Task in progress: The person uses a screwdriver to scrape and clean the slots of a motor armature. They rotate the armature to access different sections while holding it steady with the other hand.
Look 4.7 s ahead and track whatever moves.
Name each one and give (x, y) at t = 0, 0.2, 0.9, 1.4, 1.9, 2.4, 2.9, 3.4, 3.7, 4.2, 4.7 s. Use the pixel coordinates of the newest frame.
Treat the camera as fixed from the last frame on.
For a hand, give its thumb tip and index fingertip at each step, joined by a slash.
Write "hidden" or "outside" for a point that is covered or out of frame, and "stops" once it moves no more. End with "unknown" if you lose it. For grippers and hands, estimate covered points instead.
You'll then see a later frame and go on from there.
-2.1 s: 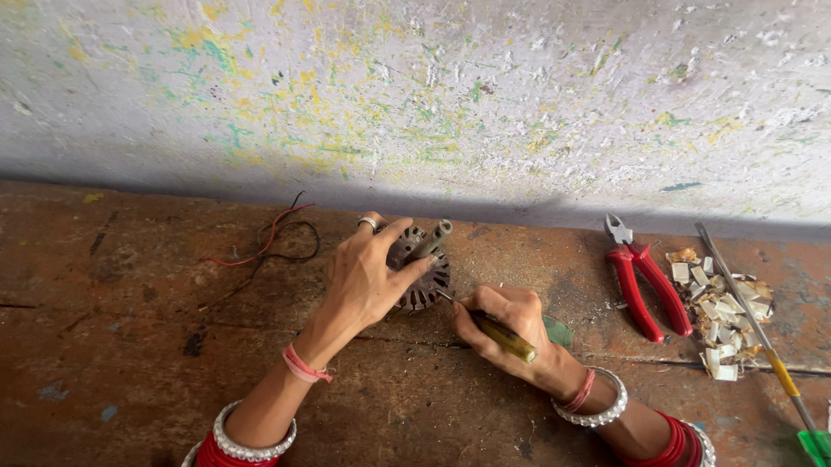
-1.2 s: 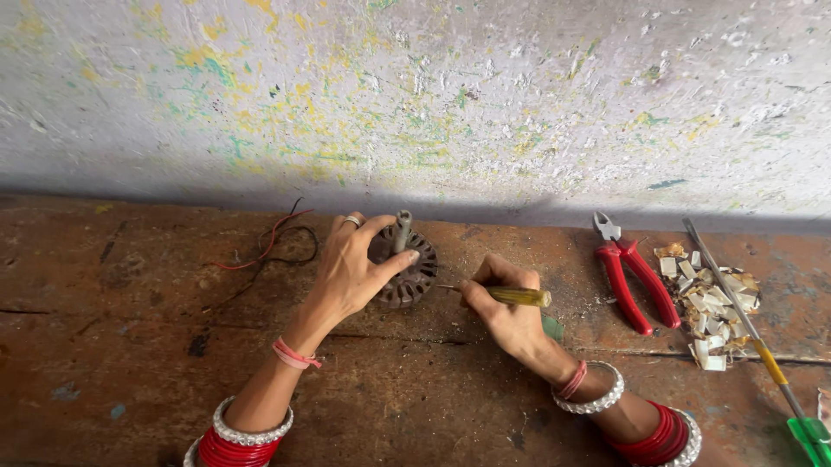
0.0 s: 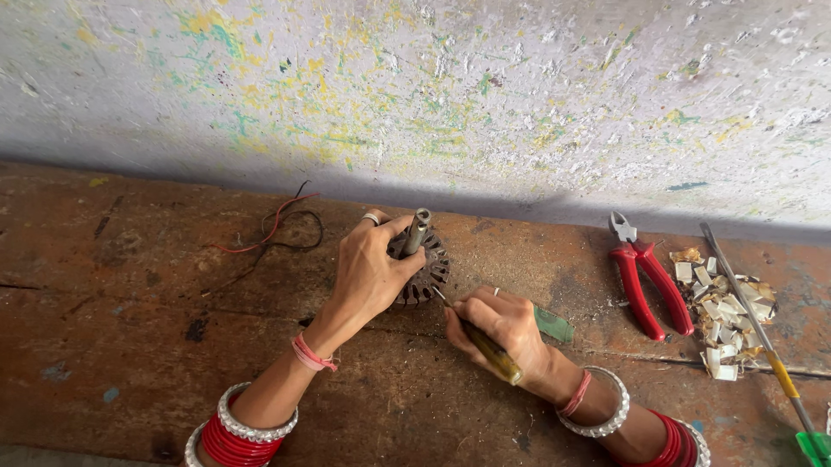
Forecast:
slotted metal motor armature with shaft: (413, 265) (413, 265) (415, 266) (414, 265) (412, 267) (418, 269) (418, 280) stops
yellow-handled screwdriver: (483, 342) (479, 355) (487, 349) (483, 347) (489, 339) (496, 336) (506, 315) (502, 316) (507, 291) (501, 311) (516, 295)
left hand: (423, 252)/(412, 223) (419, 253)/(410, 232) (421, 255)/(408, 253) (422, 252)/(409, 250) (415, 256)/(402, 255) (432, 260)/(419, 223) (432, 261)/(427, 231) (421, 262)/(408, 271) (419, 266)/(412, 268) (426, 271)/(427, 248) (422, 265)/(408, 274)
right hand: (450, 310)/(465, 323) (453, 319)/(466, 328) (453, 314)/(462, 329) (455, 321)/(461, 332) (457, 306)/(467, 324) (469, 312)/(481, 320) (476, 289)/(488, 301) (470, 290)/(481, 309) (473, 277)/(481, 291) (467, 288)/(480, 303) (483, 276)/(487, 291)

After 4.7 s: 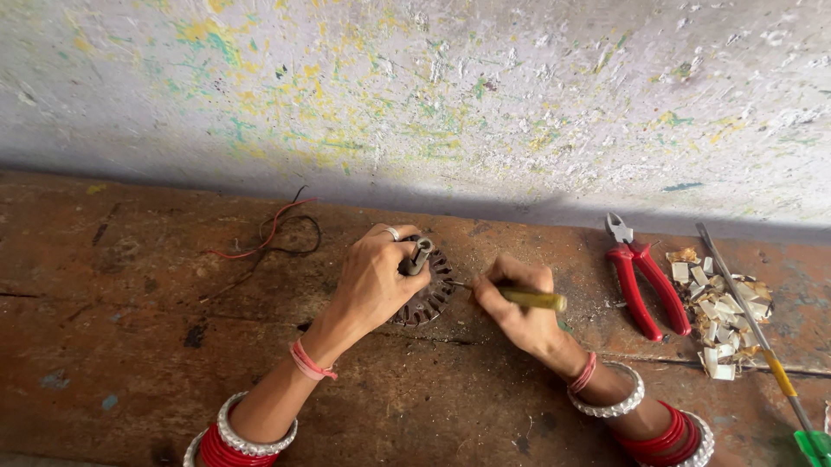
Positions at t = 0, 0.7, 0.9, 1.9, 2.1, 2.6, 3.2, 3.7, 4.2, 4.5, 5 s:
yellow-handled screwdriver: (515, 296) (507, 319) (513, 300) (512, 317) (509, 330) (522, 300) (499, 316) (529, 304) (506, 331) (519, 295) (525, 289)
left hand: (422, 266)/(408, 275) (421, 264)/(406, 273) (422, 268)/(408, 278) (430, 268)/(424, 270) (414, 266)/(417, 272) (439, 274)/(427, 241) (435, 277)/(431, 246) (436, 272)/(434, 243) (431, 268)/(424, 263) (430, 265)/(424, 264) (434, 267)/(432, 251)
right hand: (483, 277)/(487, 292) (479, 289)/(487, 304) (479, 283)/(487, 295) (487, 290)/(490, 313) (481, 295)/(484, 308) (485, 276)/(491, 286) (471, 290)/(476, 307) (491, 286)/(502, 300) (475, 314)/(486, 320) (482, 276)/(488, 289) (488, 273)/(489, 285)

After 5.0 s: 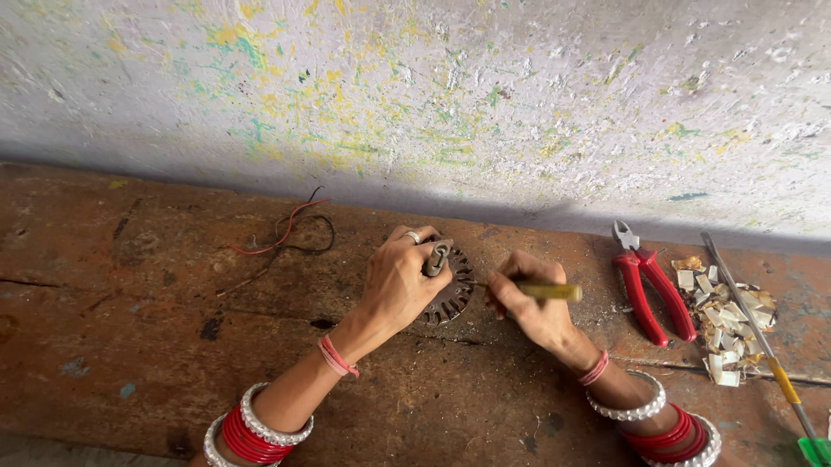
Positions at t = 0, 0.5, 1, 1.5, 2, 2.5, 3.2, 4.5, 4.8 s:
yellow-handled screwdriver: (532, 289) (527, 306) (526, 303) (536, 306) (532, 308) (525, 312) (513, 327) (521, 316) (518, 319)
right hand: (497, 273)/(498, 285) (492, 287)/(500, 297) (491, 284)/(499, 299) (500, 281)/(507, 290) (500, 280)/(509, 292) (492, 283)/(504, 296) (483, 294)/(497, 305) (494, 295)/(504, 302) (489, 292)/(501, 300)

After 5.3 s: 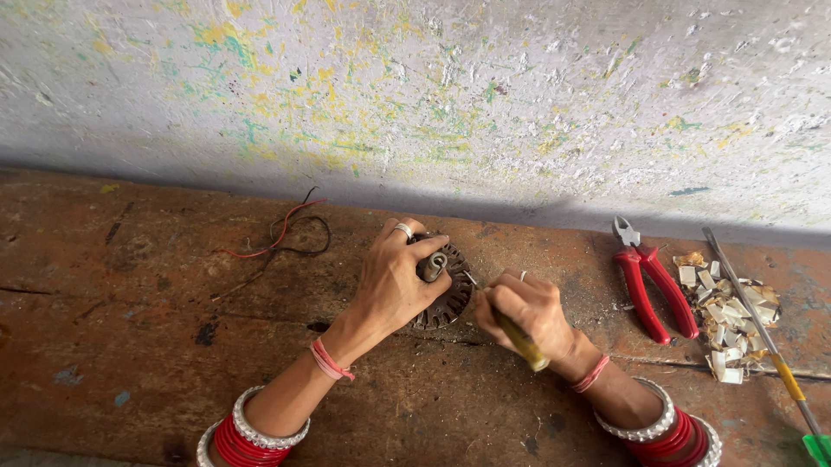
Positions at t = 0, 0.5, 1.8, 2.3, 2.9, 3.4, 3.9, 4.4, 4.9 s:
yellow-handled screwdriver: (510, 330) (520, 308) (509, 322) (518, 294) (533, 292) (518, 308) (533, 276) (539, 292) (526, 304)
left hand: (445, 273)/(441, 241) (445, 273)/(440, 243) (444, 276)/(434, 239) (454, 281)/(439, 240) (441, 271)/(431, 241) (444, 274)/(434, 239) (452, 279)/(439, 244) (447, 271)/(427, 229) (438, 273)/(430, 235)
right hand: (480, 293)/(492, 309) (491, 295)/(498, 301) (478, 289)/(491, 304) (489, 280)/(495, 294) (500, 268)/(503, 282) (486, 279)/(486, 295) (496, 260)/(496, 272) (506, 268)/(514, 283) (490, 282)/(496, 294)

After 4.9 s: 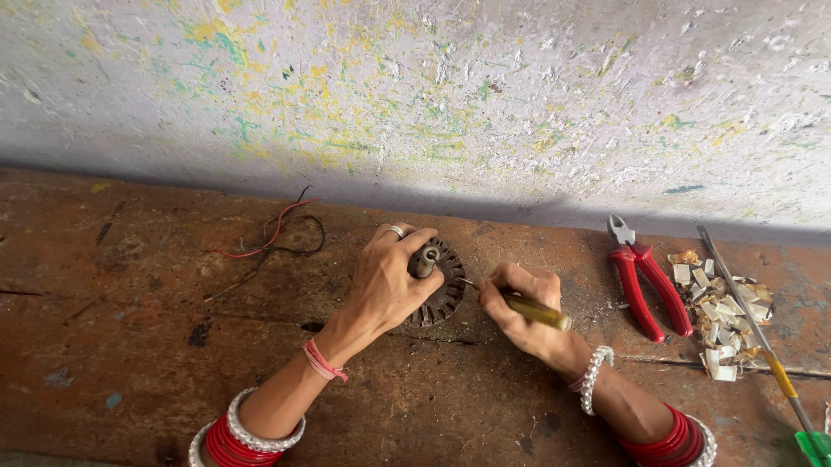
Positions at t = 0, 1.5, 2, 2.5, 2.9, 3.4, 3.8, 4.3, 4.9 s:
yellow-handled screwdriver: (522, 305) (515, 323) (510, 298) (519, 330) (510, 337) (523, 315) (513, 319) (539, 297) (501, 334)
right hand: (487, 283)/(493, 295) (477, 295)/(491, 304) (475, 283)/(481, 294) (483, 301)/(495, 308) (476, 305)/(487, 318) (488, 287)/(496, 299) (477, 294)/(492, 314) (509, 270)/(514, 285) (469, 300)/(483, 313)

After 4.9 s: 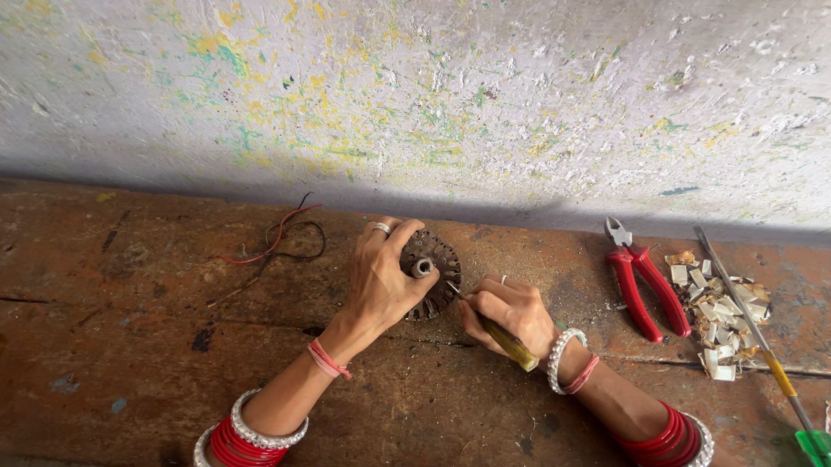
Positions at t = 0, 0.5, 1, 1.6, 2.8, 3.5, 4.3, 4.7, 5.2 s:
yellow-handled screwdriver: (497, 333) (535, 291) (540, 276) (520, 291) (538, 300) (501, 342) (512, 317) (526, 293) (523, 306)
left hand: (431, 270)/(418, 229) (436, 266)/(416, 230) (430, 279)/(417, 229) (442, 273)/(430, 222) (437, 273)/(430, 233) (430, 262)/(422, 256) (427, 261)/(422, 257) (428, 263)/(415, 264) (439, 283)/(413, 218)
right hand: (465, 300)/(479, 313) (496, 266)/(498, 279) (509, 255)/(510, 268) (487, 269)/(492, 275) (503, 281)/(507, 293) (475, 304)/(481, 316) (475, 296)/(482, 306) (491, 274)/(493, 289) (487, 274)/(490, 286)

